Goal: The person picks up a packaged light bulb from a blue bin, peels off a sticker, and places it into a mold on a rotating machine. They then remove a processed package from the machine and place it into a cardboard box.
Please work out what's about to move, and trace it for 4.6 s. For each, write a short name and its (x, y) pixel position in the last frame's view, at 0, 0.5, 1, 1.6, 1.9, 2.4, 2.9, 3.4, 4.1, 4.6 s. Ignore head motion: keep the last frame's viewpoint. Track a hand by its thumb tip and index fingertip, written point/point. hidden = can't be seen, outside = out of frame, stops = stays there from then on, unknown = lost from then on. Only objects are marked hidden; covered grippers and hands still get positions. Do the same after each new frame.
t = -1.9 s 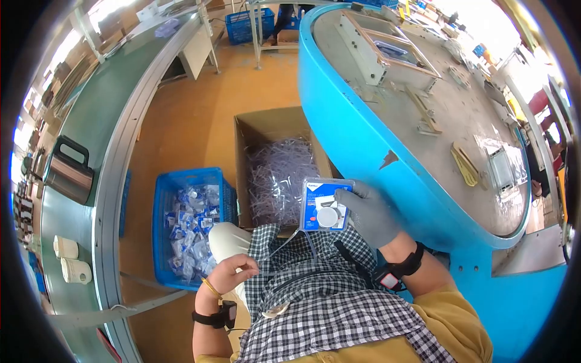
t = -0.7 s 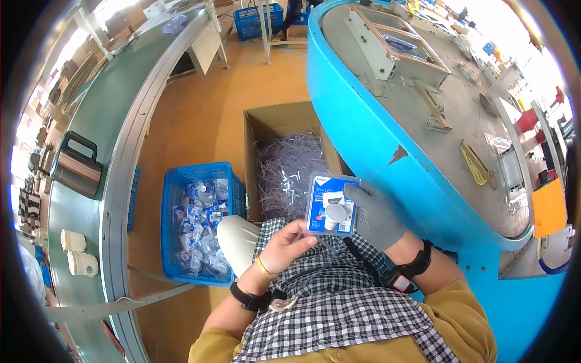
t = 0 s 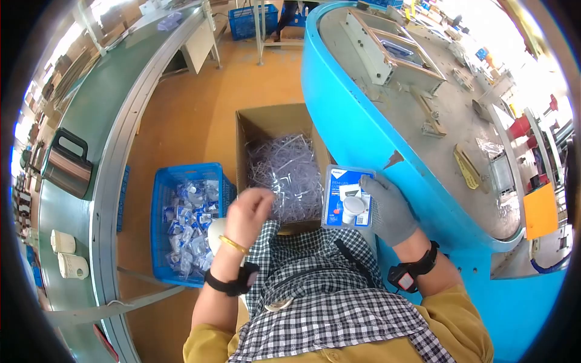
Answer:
blue light bulb blister pack: (349, 198) (272, 214) hidden hidden hidden hidden hidden hidden hidden hidden
left hand: (269, 199)/(269, 194) (247, 239)/(255, 247) (216, 242)/(213, 245) (245, 235)/(242, 233) (244, 234)/(240, 233) (246, 231)/(240, 230) (259, 235)/(252, 232) (268, 240)/(261, 237) (284, 227)/(274, 224) (253, 240)/(246, 237)
right hand: (365, 179)/(353, 178) (360, 197)/(349, 192) (481, 202)/(472, 193) (471, 194)/(466, 192) (469, 194)/(464, 193) (518, 189)/(510, 191) (540, 178)/(539, 176) (532, 175)/(533, 176) (537, 178)/(534, 176) (537, 175)/(534, 172)

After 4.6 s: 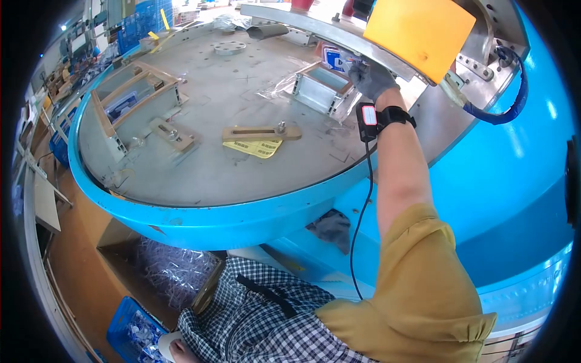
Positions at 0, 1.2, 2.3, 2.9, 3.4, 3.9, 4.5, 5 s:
blue light bulb blister pack: (338, 59) (177, 169) (177, 169) (177, 169) (177, 169) (177, 169) (177, 169) (113, 262)
blue light bulb blister pack: hidden (204, 129) (156, 334) (191, 347) (173, 336) outside hidden hidden
left hand: (181, 342)/(178, 342) (176, 339)/(177, 341) (149, 342)/(141, 337) (157, 329)/(162, 326) (176, 336)/(170, 334) outside outside/(154, 362) (158, 342)/(128, 335)
right hand: (363, 56)/(357, 56) (217, 130)/(217, 121) (138, 315)/(121, 294) (181, 345)/(179, 340) (163, 326)/(164, 318) (159, 270)/(164, 271) (182, 155)/(179, 133) (119, 260)/(93, 236)

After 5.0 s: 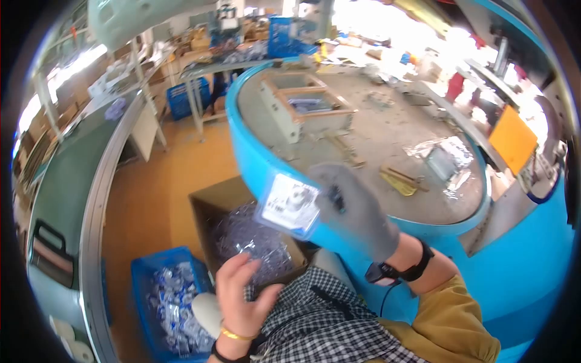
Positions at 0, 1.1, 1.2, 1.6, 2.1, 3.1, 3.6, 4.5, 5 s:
blue light bulb blister pack: (290, 204) (278, 259) (278, 263) (257, 303) (244, 275) hidden hidden hidden hidden
left hand: (273, 283)/(257, 263) (257, 285)/(261, 282) (259, 286)/(261, 283) (240, 275)/(242, 273) (240, 293)/(248, 288) (186, 334)/(185, 334) (222, 303)/(220, 305) (234, 307)/(231, 310) unknown
right hand: (324, 202)/(318, 176) (286, 242)/(276, 247) (283, 246)/(273, 254) (276, 287)/(270, 292) (262, 263)/(259, 268) (266, 250)/(263, 244) (401, 202)/(401, 196) (441, 168)/(438, 170) unknown

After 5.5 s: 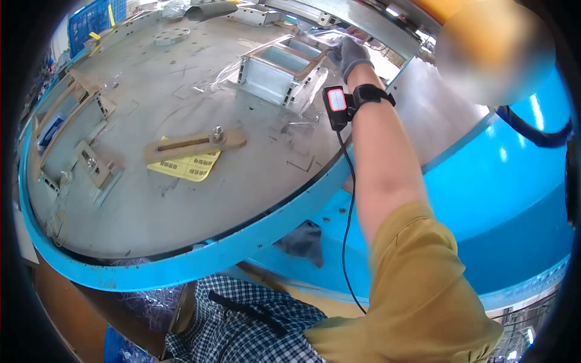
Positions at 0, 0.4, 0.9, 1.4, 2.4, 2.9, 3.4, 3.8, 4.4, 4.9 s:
blue light bulb blister pack: (327, 40) (301, 80) (153, 172) (153, 172) (153, 172) (153, 172) (153, 172) (153, 172) (153, 172) (131, 181)
blue light bulb blister pack: hidden hidden (263, 25) (205, 136) outside outside outside outside hidden hidden
right hand: (340, 39)/(338, 38) (334, 94)/(318, 89) (269, 50)/(271, 38) unknown

